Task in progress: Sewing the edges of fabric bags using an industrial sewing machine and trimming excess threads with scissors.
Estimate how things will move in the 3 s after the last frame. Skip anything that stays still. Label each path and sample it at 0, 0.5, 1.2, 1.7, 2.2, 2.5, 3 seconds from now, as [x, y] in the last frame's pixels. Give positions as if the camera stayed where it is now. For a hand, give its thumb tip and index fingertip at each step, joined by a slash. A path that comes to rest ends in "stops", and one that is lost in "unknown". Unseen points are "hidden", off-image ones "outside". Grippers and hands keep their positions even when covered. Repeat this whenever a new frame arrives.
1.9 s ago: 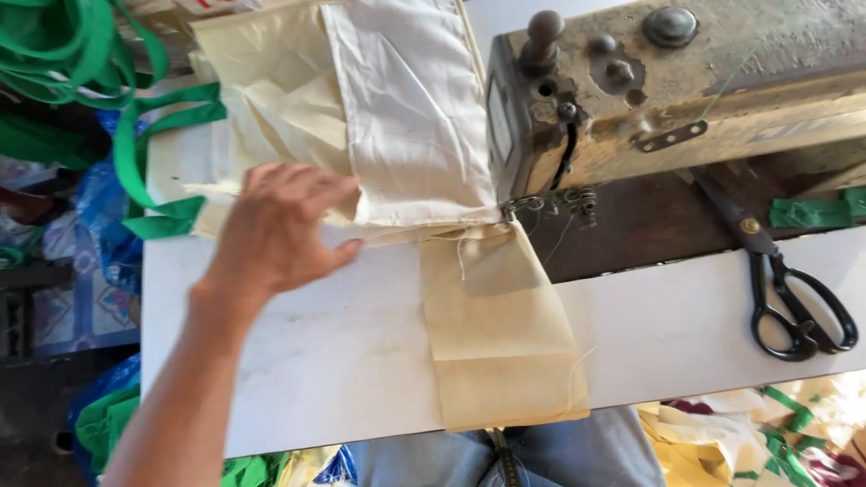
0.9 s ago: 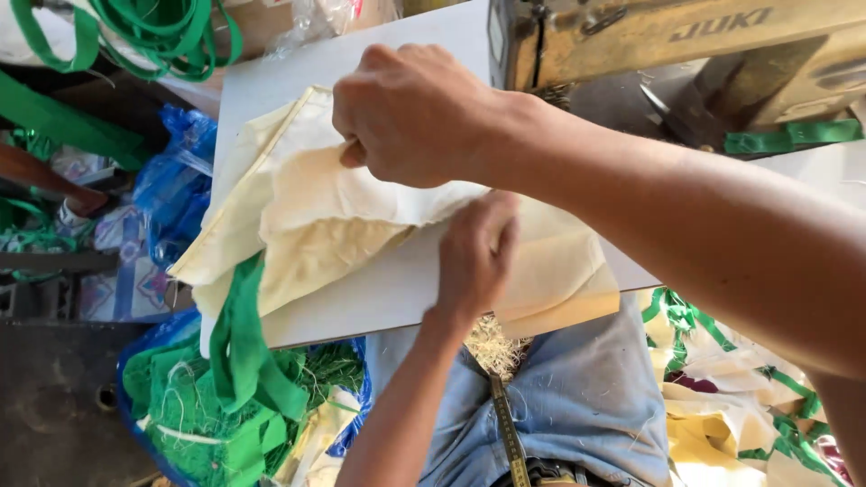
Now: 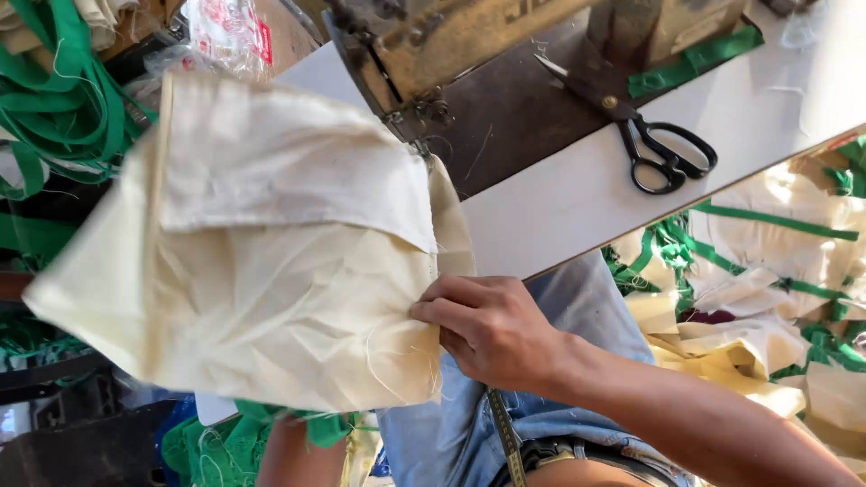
cream fabric bag with white panel and green handles: [284, 237] [324, 313] [326, 315] [343, 319] stops
left hand: [260, 318]/[263, 291] [284, 462]/[267, 442] [444, 472]/[427, 468] [425, 440]/[494, 410] [473, 420]/[470, 393] [487, 419]/[492, 428] [492, 419]/[490, 407]
right hand: [439, 311]/[420, 319] [464, 362]/[447, 347] [465, 409]/[468, 392] [479, 409]/[491, 408] [494, 369]/[513, 337] [493, 383]/[503, 393] [504, 408]/[496, 402]

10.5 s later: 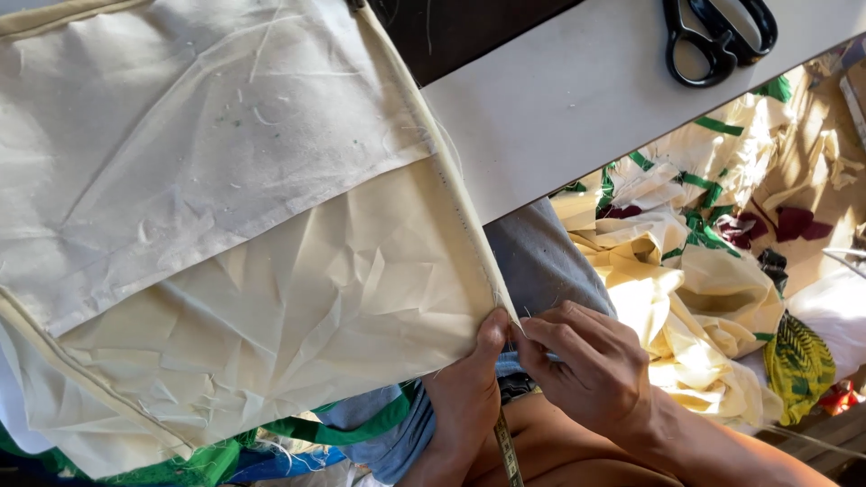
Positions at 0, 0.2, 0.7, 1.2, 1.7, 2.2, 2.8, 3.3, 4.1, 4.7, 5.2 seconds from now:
cream fabric bag with white panel and green handles: [246, 237] [254, 232] [257, 225] [261, 230] [250, 228] [246, 237] [245, 245] [226, 257] [222, 256] [220, 245] [212, 246]
left hand: [496, 312]/[450, 291] [499, 313]/[476, 312] [500, 307]/[502, 348] [495, 317]/[491, 359] [497, 329]/[465, 314] [506, 325]/[498, 337] [500, 321]/[477, 352] [511, 325]/[476, 356] [503, 341]/[495, 371] [499, 340]/[482, 336] [504, 342]/[490, 374]
right hand: [518, 323]/[527, 334] [553, 324]/[539, 321] [508, 298]/[515, 338] [524, 325]/[521, 343] [531, 344]/[547, 362] [542, 336]/[539, 357] [538, 368]/[542, 360] [518, 385]/[529, 369] [513, 329]/[497, 334] [421, 135]/[416, 152] [462, 279]/[456, 277]

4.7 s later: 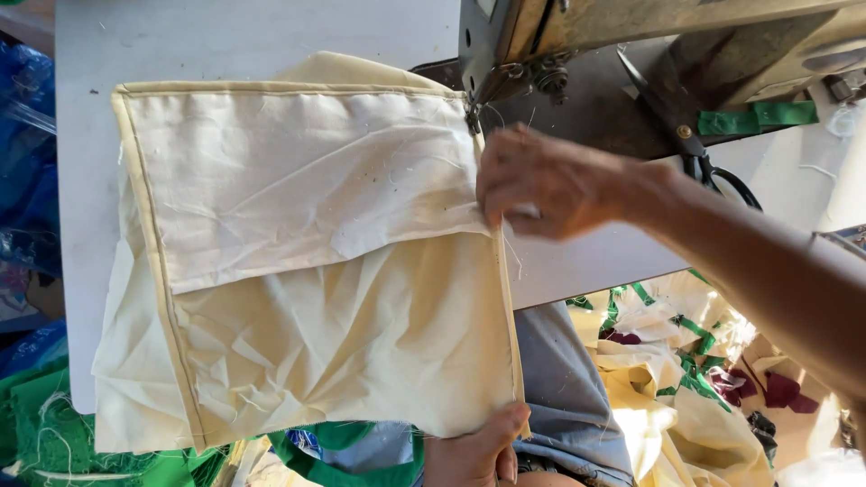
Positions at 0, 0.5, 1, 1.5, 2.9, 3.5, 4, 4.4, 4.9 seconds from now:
cream fabric bag with white panel and green handles: [322, 264] [320, 263] [312, 267] [321, 265] [323, 267] [332, 268] [337, 267] [338, 256] [331, 241]
left hand: [522, 406]/[504, 402] [528, 408]/[510, 435] [520, 406]/[497, 378] [521, 405]/[497, 384] [525, 407]/[521, 421] [527, 411]/[521, 388] [526, 410]/[516, 393] [487, 250]/[486, 209] [488, 242]/[489, 201]
right hand: [503, 222]/[495, 233] [518, 333]/[515, 330] [504, 298]/[503, 299] [485, 176]/[487, 173] [528, 294]/[533, 233] [524, 396]/[519, 380] [539, 389]/[520, 377] [535, 387]/[518, 372] [532, 377]/[518, 371]

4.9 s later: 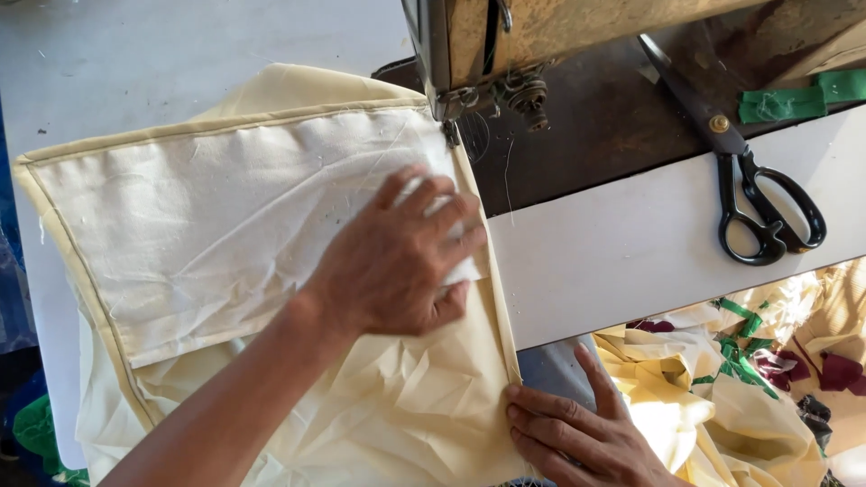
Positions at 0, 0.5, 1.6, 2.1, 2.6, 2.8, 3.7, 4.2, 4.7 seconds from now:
cream fabric bag with white panel and green handles: [291, 304] [299, 311] [297, 317] [285, 303] [285, 286] [281, 273] [274, 227] [276, 231] [283, 232]
left hand: [474, 291]/[476, 235] [488, 304]/[484, 307] [487, 331]/[494, 293] [448, 325]/[480, 226] [435, 270]/[464, 193] [444, 263]/[457, 181] [451, 257]/[458, 194] [462, 170]/[463, 191] [472, 226]/[465, 248]
right hand: [530, 449]/[514, 438] [526, 453]/[515, 439] [535, 454]/[520, 444] [522, 429]/[514, 417] [528, 386]/[514, 378] [525, 381]/[513, 374] [511, 341]/[495, 340] stops

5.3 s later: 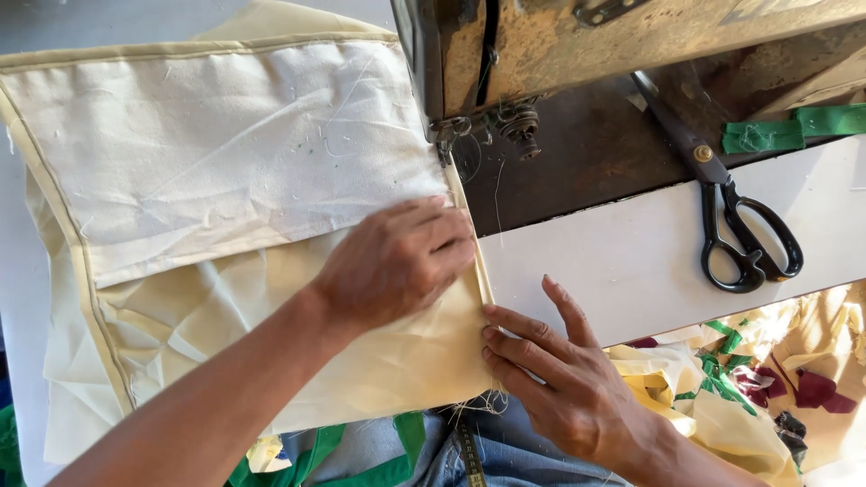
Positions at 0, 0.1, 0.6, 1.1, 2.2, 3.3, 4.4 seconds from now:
cream fabric bag with white panel and green handles: [271, 246] [275, 245] [268, 238] [243, 199] [249, 166] [221, 108] [210, 79]
left hand: [470, 260]/[468, 252] [466, 293]/[471, 254] [448, 309]/[464, 246] [432, 275]/[452, 212] [437, 241]/[444, 198] [446, 199]/[428, 134] [406, 208]/[437, 191]
right hand: [509, 361]/[490, 365] [508, 363]/[489, 362] [503, 354]/[484, 351] [478, 312]/[463, 315] [484, 280]/[469, 275] [453, 210]/[436, 206] [469, 242]/[444, 195]

